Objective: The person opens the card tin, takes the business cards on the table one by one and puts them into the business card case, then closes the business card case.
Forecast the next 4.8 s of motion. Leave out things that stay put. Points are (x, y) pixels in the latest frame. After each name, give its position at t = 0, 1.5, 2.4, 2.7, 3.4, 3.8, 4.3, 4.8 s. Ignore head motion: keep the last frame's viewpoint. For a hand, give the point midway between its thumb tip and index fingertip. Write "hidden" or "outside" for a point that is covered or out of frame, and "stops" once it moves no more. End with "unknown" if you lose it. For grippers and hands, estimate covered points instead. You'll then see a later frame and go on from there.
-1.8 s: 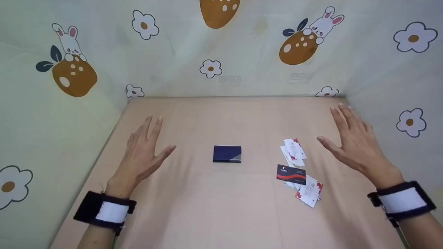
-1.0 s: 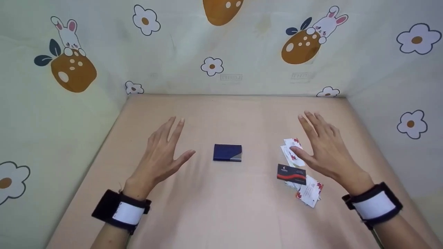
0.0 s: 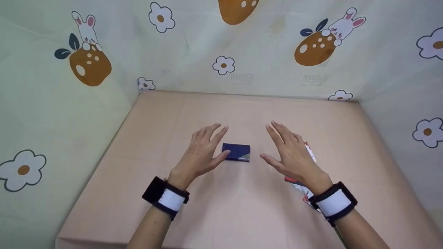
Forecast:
left hand: (225, 142) (230, 156) (228, 156) (227, 157) (227, 155) (224, 154) stops
right hand: (262, 143) (238, 151) (232, 156) (231, 157) (232, 155) stops

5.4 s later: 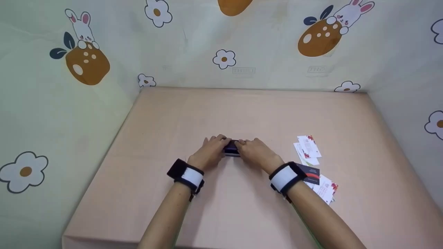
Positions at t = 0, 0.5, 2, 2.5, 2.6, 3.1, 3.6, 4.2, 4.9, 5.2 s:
navy business card case: (232, 148) (233, 147) (237, 142) stops
black business card with red stripe: (309, 174) (309, 174) (309, 174) (309, 174) (309, 174) (309, 174) (309, 174) (309, 174) (298, 170) (300, 171)
left hand: (225, 148) (224, 145) (227, 140) (229, 136) (229, 136) (228, 138) stops
right hand: (236, 150) (236, 148) (238, 128) (245, 129) (246, 130) (247, 141) (264, 164) (277, 170) (293, 176) (299, 177)

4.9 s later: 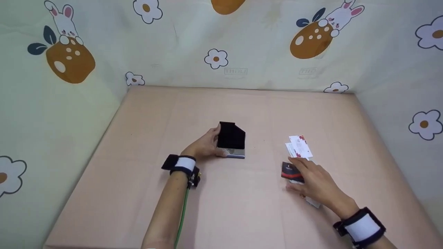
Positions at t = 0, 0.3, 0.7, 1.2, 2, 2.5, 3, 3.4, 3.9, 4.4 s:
black business card with red stripe: (294, 172) (296, 174) (296, 173) (293, 174) (290, 174) (276, 160) (259, 146) (251, 142) (240, 139) (232, 139)
right hand: (285, 175) (292, 177) (294, 177) (295, 177) (293, 172) (279, 161) (262, 150) (253, 146) (243, 142) (235, 143)

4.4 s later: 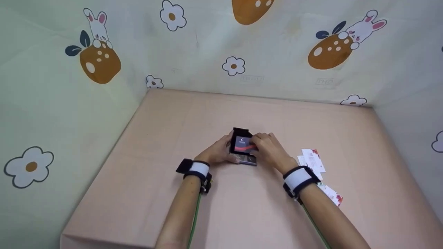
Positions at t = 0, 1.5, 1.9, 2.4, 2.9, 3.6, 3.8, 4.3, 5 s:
black business card with red stripe: (246, 145) (241, 146) (241, 147) (240, 152) stops
right hand: (248, 149) (240, 149) (238, 152) (237, 160) (236, 161) (252, 156) (263, 155) (287, 155) (308, 159)

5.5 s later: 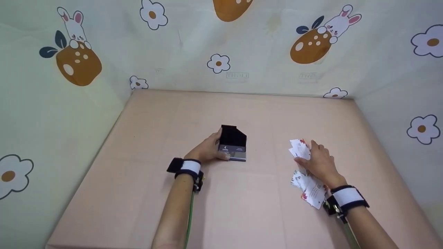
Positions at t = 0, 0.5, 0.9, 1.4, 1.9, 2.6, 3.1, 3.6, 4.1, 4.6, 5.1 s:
white business card with red flowers: (301, 149) (300, 150) (297, 150) (294, 149) (291, 151) (280, 149) (275, 148) (267, 146) (253, 142) (243, 139) (236, 141)
right hand: (301, 152) (302, 151) (300, 152) (296, 151) (292, 154) (282, 152) (276, 152) (267, 149) (254, 145) (245, 141) (238, 143)

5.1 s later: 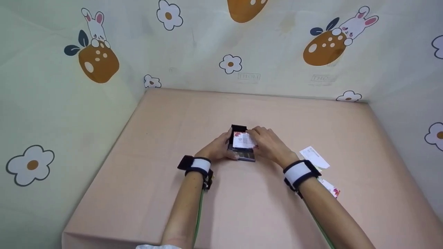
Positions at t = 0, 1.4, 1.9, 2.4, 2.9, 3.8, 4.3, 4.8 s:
white business card with red flowers: (245, 140) (240, 142) (240, 142) (239, 146) stops
right hand: (248, 142) (243, 147) (245, 150) (245, 156) (245, 158) (267, 154) (291, 157) (309, 161)

